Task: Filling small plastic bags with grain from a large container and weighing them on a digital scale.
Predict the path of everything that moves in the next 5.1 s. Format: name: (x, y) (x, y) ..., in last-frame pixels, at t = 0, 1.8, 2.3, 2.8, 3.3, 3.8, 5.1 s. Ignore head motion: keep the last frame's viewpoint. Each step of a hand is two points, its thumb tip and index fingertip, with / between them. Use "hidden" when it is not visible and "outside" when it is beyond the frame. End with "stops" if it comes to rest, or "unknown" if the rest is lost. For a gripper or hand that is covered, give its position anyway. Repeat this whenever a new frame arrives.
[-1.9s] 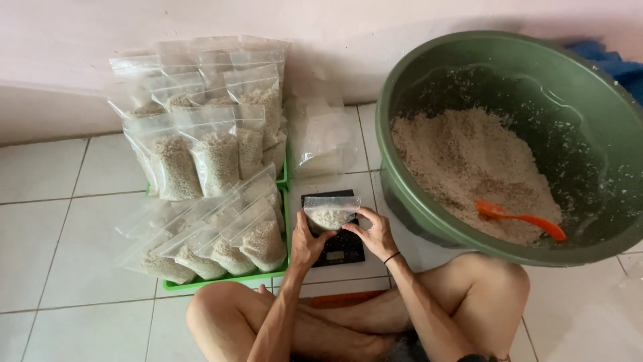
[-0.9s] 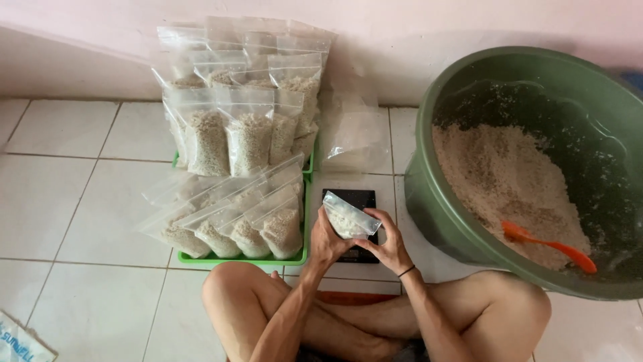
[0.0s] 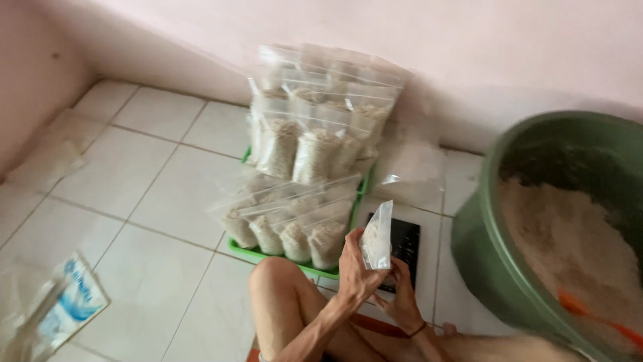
filled clear zip bag of grain: (377, 239) (230, 184) (237, 184) (248, 179) stops
left hand: (388, 261)/(361, 229) (199, 179)/(216, 170) (196, 182)/(208, 171) (202, 176)/(212, 177) (252, 154)/(249, 143) (411, 208)/(423, 196) (405, 257)/(405, 258)

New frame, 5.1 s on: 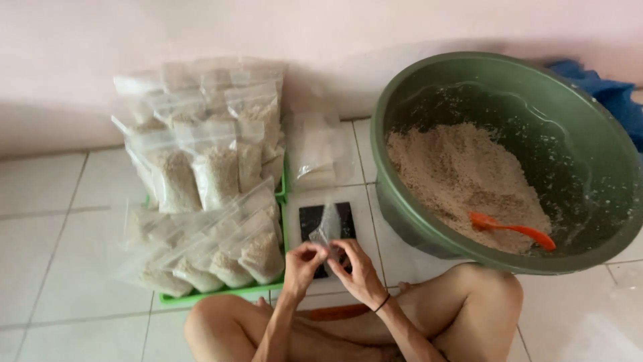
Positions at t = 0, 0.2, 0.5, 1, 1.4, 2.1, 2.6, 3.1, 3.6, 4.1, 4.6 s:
clear plastic zip bag: (325, 229) (328, 229) (320, 232) (317, 233) (314, 238) (327, 253) (333, 254) (336, 253) (338, 249) (342, 242) (346, 243)
left hand: (325, 251)/(326, 252) (325, 249)/(330, 243) (326, 249)/(324, 246) (329, 251)/(326, 253) (332, 263)/(321, 249) (346, 271)/(323, 229) (344, 271)/(324, 223) (345, 271)/(325, 219) (338, 269)/(320, 216) (332, 265)/(319, 226) (319, 239)/(326, 242)
right hand: (332, 261)/(333, 242) (330, 261)/(333, 238) (322, 261)/(322, 239) (331, 256)/(325, 242) (340, 252)/(332, 245) (344, 249)/(338, 244) (346, 249)/(331, 243) (350, 245)/(337, 236) (354, 246)/(345, 236) (364, 238)/(355, 229) (368, 237)/(358, 230)

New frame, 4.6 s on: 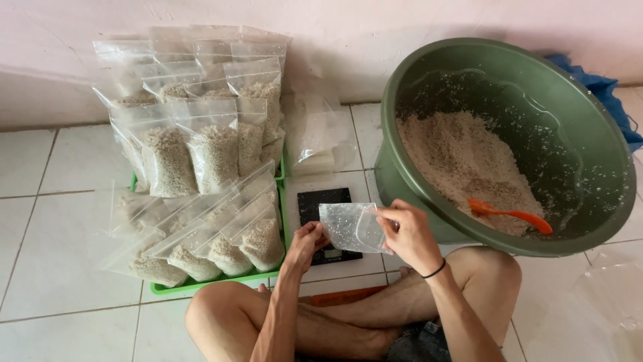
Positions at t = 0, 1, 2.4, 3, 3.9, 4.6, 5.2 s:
clear plastic zip bag: (352, 226) (338, 236) (485, 171) (500, 171) (497, 162) (487, 162) (491, 169)
orange plastic scoop: (505, 213) (505, 213) (505, 213) (505, 213) (497, 193) (535, 171) (525, 156)
left hand: (320, 222)/(326, 225) (357, 257)/(330, 205) (495, 217)/(502, 117) (505, 204)/(512, 143) (519, 198)/(484, 138) (510, 199)/(473, 141) (512, 195)/(474, 141)
right hand: (382, 218)/(370, 211) (353, 230)/(337, 221) (396, 223)/(403, 171) (499, 205)/(506, 191) (518, 193)/(524, 199) (575, 178)/(555, 177) (567, 168)/(549, 169)

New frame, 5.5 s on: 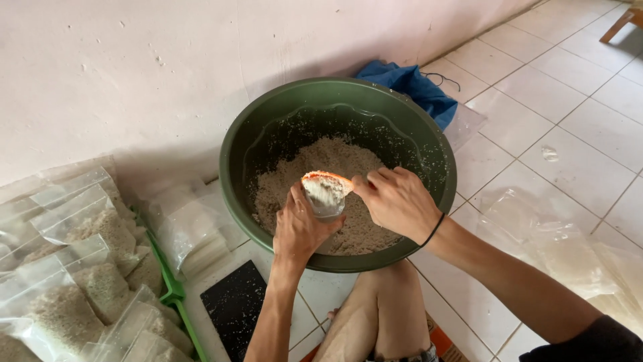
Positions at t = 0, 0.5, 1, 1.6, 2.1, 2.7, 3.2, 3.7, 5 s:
orange plastic scoop: (337, 182) (343, 171) (374, 206) (371, 187) (344, 180) (363, 163) (364, 216) (369, 199) (350, 173)
right hand: (367, 184)/(355, 176) (378, 170)/(362, 162) (381, 197)/(391, 197) (392, 177)/(384, 183) (374, 184)/(365, 179) (388, 166)/(381, 166) (377, 208)/(384, 211) (381, 188)/(387, 198) (389, 178)/(371, 166)

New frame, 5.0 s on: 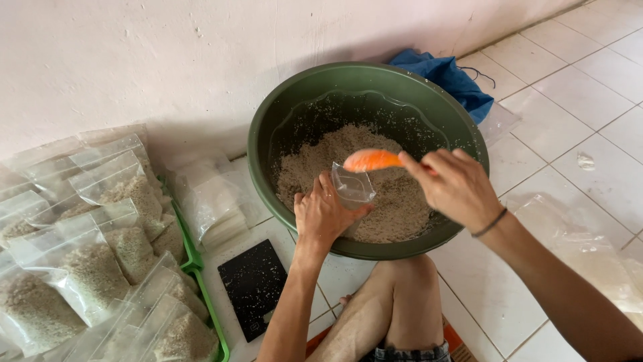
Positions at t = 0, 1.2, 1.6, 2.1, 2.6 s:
orange plastic scoop: (382, 160) (396, 157) (378, 168) (372, 175) (402, 150)
right hand: (421, 169)/(404, 155) (427, 158)/(417, 157) (409, 171)/(397, 163) (406, 183)/(392, 173) (427, 162)/(424, 163)

